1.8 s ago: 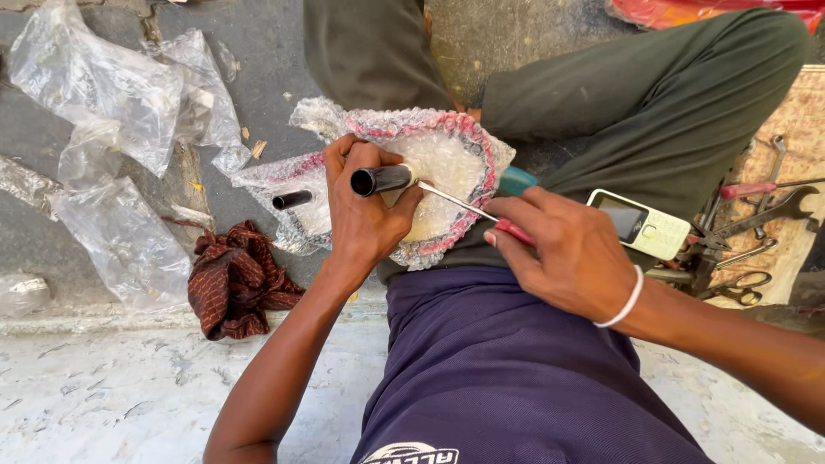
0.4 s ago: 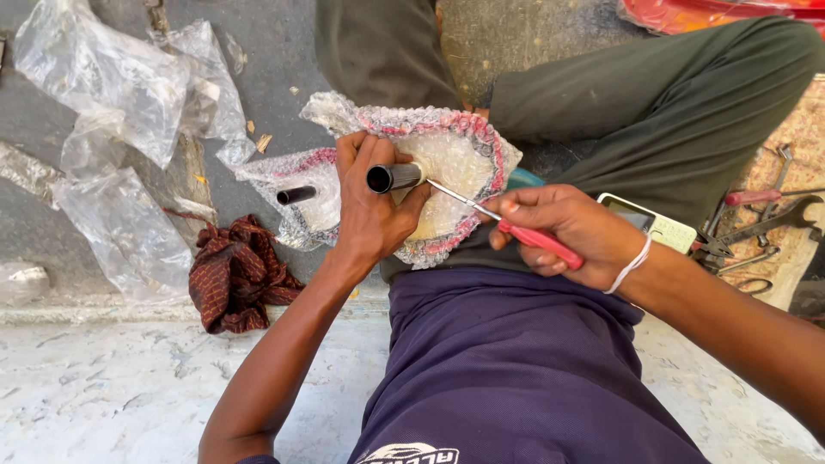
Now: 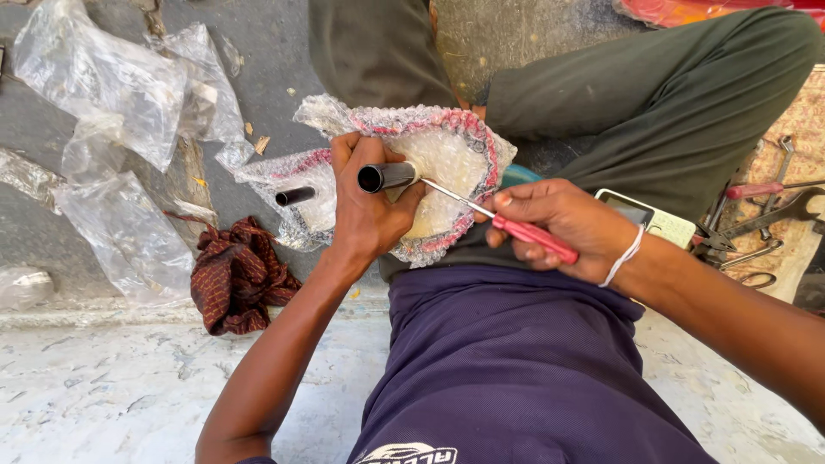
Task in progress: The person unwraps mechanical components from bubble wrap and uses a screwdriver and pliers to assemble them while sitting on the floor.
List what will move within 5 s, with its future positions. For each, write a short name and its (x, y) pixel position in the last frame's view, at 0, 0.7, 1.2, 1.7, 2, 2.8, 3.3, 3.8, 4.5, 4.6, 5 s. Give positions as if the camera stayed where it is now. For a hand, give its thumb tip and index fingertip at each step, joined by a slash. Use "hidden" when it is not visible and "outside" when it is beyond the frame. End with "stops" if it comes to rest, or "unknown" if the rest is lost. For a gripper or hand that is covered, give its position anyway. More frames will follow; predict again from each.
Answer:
bubble-wrapped bicycle saddle with black post: (419, 178) (421, 180) (424, 183) (425, 182) (424, 178) (382, 193) (405, 179) (428, 192) (403, 178) (406, 172) (392, 170)
red-handled screwdriver: (503, 222) (484, 217) (473, 212) (489, 223) (479, 215) outside (705, 159) (651, 165) (445, 187) (423, 191) (348, 210)
small steel spanner: (780, 170) (780, 170) (780, 170) (780, 170) (780, 170) hidden hidden hidden (415, 166) (406, 165) (402, 183)
left hand: (423, 189)/(396, 168) (423, 192)/(398, 170) (428, 193)/(401, 174) (430, 190)/(401, 176) (429, 187)/(400, 174) (398, 207)/(369, 185) (414, 196)/(382, 173) (436, 199)/(399, 164) (417, 211)/(389, 160) (409, 212)/(389, 164) (424, 219)/(388, 154)
right hand: (494, 215)/(489, 213) (492, 242)/(496, 217) (494, 240)/(496, 223) (493, 240)/(497, 220) (495, 235)/(487, 222) outside (689, 170)/(696, 170) (804, 68)/(821, 55) (474, 177)/(441, 147) (466, 181)/(428, 149) (418, 196)/(380, 175)

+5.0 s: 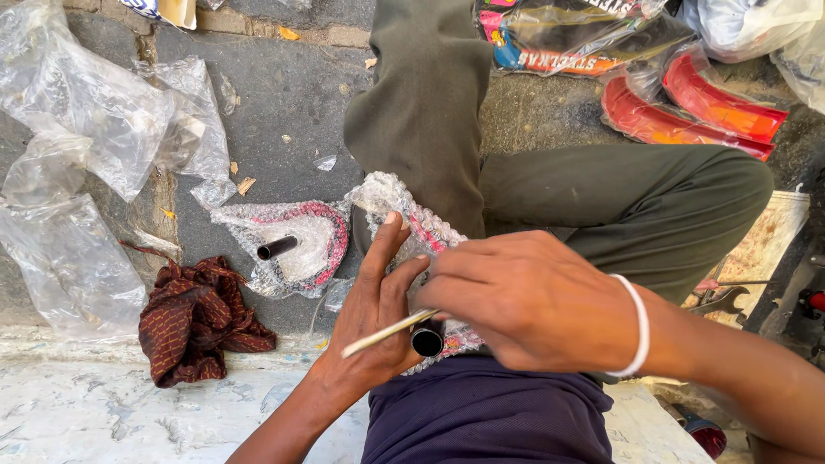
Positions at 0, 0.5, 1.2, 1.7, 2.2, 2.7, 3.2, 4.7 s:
bubble-wrapped bicycle saddle with black post: (419, 264) (446, 284) (481, 291) (483, 292) (489, 287) (485, 290) (480, 288) (514, 284)
red-handled screwdriver: (393, 330) (586, 260) (508, 330) (489, 316) (515, 324) (509, 333) (486, 317) (477, 340)
small steel spanner: (435, 288) (422, 298) (419, 278) (415, 277) (421, 272) (414, 276) (415, 282) hidden
left hand: (443, 313)/(421, 255) (451, 302)/(438, 272) (465, 290)/(441, 266) (461, 291)/(436, 268) (462, 284)/(439, 267) (461, 286)/(435, 265) (463, 290)/(438, 271) (466, 336)/(478, 288)
right hand: (464, 320)/(431, 299) (558, 308)/(541, 243) (522, 359)/(520, 329) (517, 360)/(518, 331) (521, 349)/(517, 329) (518, 359)/(522, 335) (511, 356)/(516, 333) (531, 344)/(529, 324)

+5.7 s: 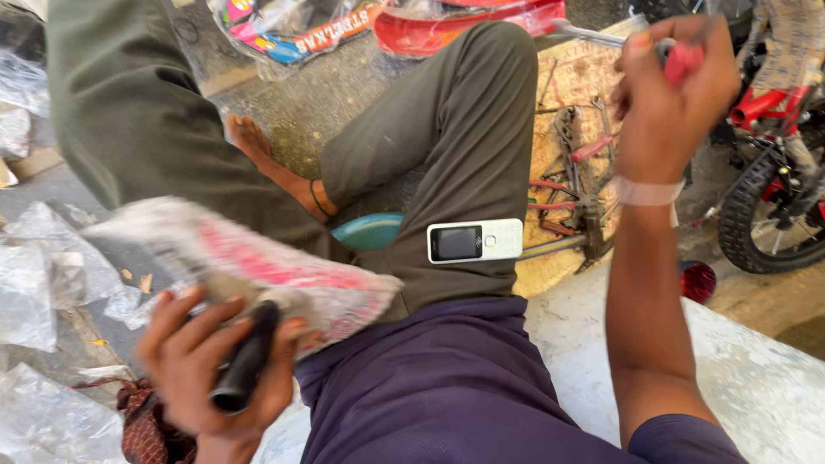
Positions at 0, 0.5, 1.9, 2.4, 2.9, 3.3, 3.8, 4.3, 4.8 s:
bubble-wrapped bicycle saddle with black post: (264, 284) (220, 290) (317, 87) (317, 62) stops
red-handled screwdriver: (644, 49) (559, 158) stops
white keypad mobile phone: (474, 241) (474, 241) (466, 255) (672, 43) (643, 31) (617, 31) stops
left hand: (294, 318)/(245, 324) (230, 285)/(193, 301) (269, 86)/(256, 79) (106, 198)/(101, 183) (159, 243)/(142, 240) (163, 236)/(147, 246) (166, 250)/(141, 253) (158, 233)/(142, 239) outside
right hand: (614, 82)/(619, 77) (549, 130)/(569, 108) (483, 264)/(478, 215) (667, 61)/(657, 51) (643, 30)/(636, 30) outside outside outside outside

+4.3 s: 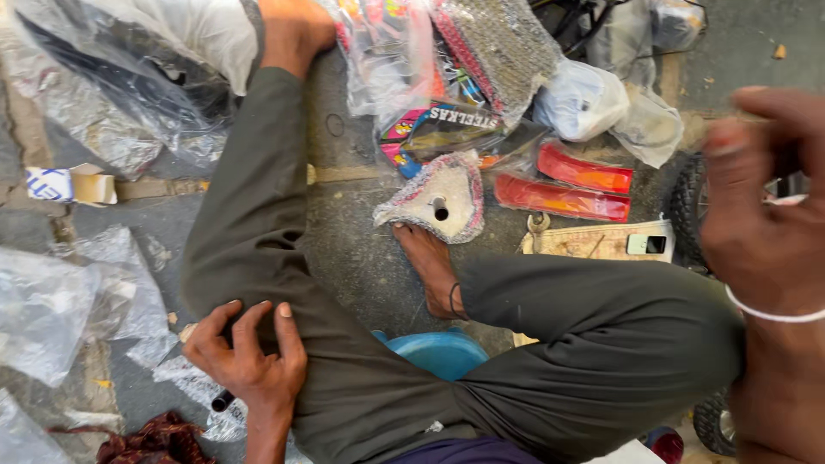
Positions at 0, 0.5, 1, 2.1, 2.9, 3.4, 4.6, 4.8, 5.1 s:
plastic-wrapped colourful backrest with black tube frame: (577, 26) (577, 26) (577, 26) (562, 1) outside outside hidden hidden (453, 39)
left hand: (280, 307)/(266, 310) (345, 18)/(247, 1) outside outside outside outside (286, 311)/(257, 315) (291, 325)/(271, 321) (433, 231)/(424, 215)
right hand: (662, 185)/(676, 135) outside/(802, 141) outside (580, 15)/(581, 26) outside outside/(596, 6) unknown

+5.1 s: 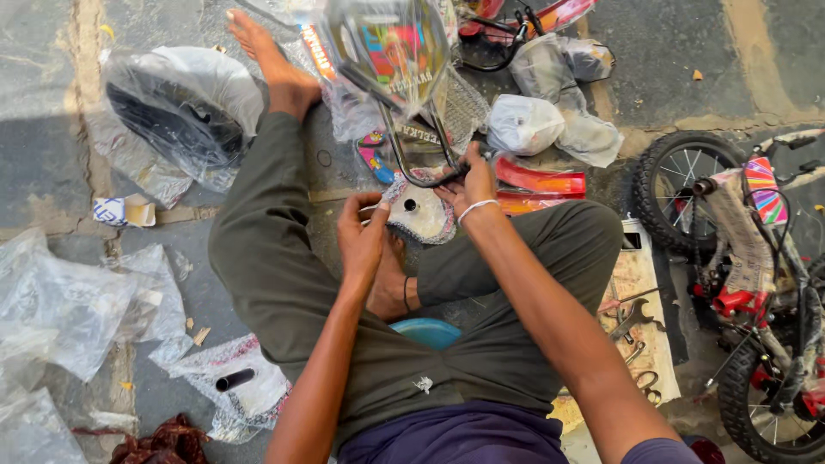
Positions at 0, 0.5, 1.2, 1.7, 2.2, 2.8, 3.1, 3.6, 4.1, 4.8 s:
plastic-wrapped colourful backrest with black tube frame: (391, 71) (361, 127) (378, 130) stops
left hand: (384, 206)/(377, 197) (428, 216)/(422, 201) (417, 218)/(412, 211) stops
right hand: (473, 143)/(461, 159) (447, 191)/(413, 202) (432, 207)/(429, 209) (433, 210)/(427, 212) (432, 207)/(429, 210) (432, 210)/(429, 207) (433, 207)/(428, 211) (433, 208)/(428, 210) (434, 207)/(428, 209) (426, 207)/(424, 212)

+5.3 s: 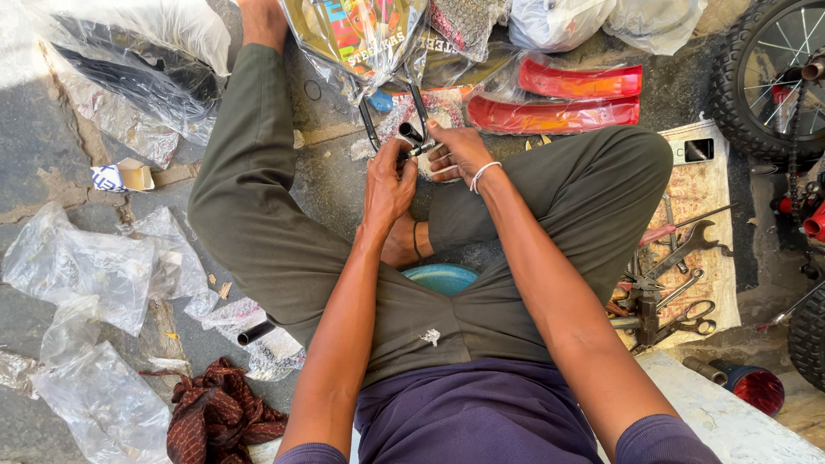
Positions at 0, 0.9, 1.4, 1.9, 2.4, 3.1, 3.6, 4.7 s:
plastic-wrapped colourful backrest with black tube frame: (362, 44) (355, 36) (355, 9) (355, 9) (355, 9) (355, 9) (355, 9) (299, 22)
small silver bolt: (424, 148) (458, 119) (457, 131) (436, 172) (442, 177) (595, 163) hidden hidden
left hand: (410, 158)/(407, 150) (392, 131)/(386, 120) (461, 150)/(445, 115) (417, 172)/(425, 172) (428, 172)/(419, 161) (334, 174)/(340, 182) (373, 179)/(373, 177) outside
right hand: (432, 135)/(429, 144) (468, 118)/(463, 115) (464, 118)/(455, 113) (438, 172)/(437, 164) (449, 159)/(439, 168) (599, 129)/(594, 153) (578, 183)/(577, 180) (441, 135)/(449, 125)

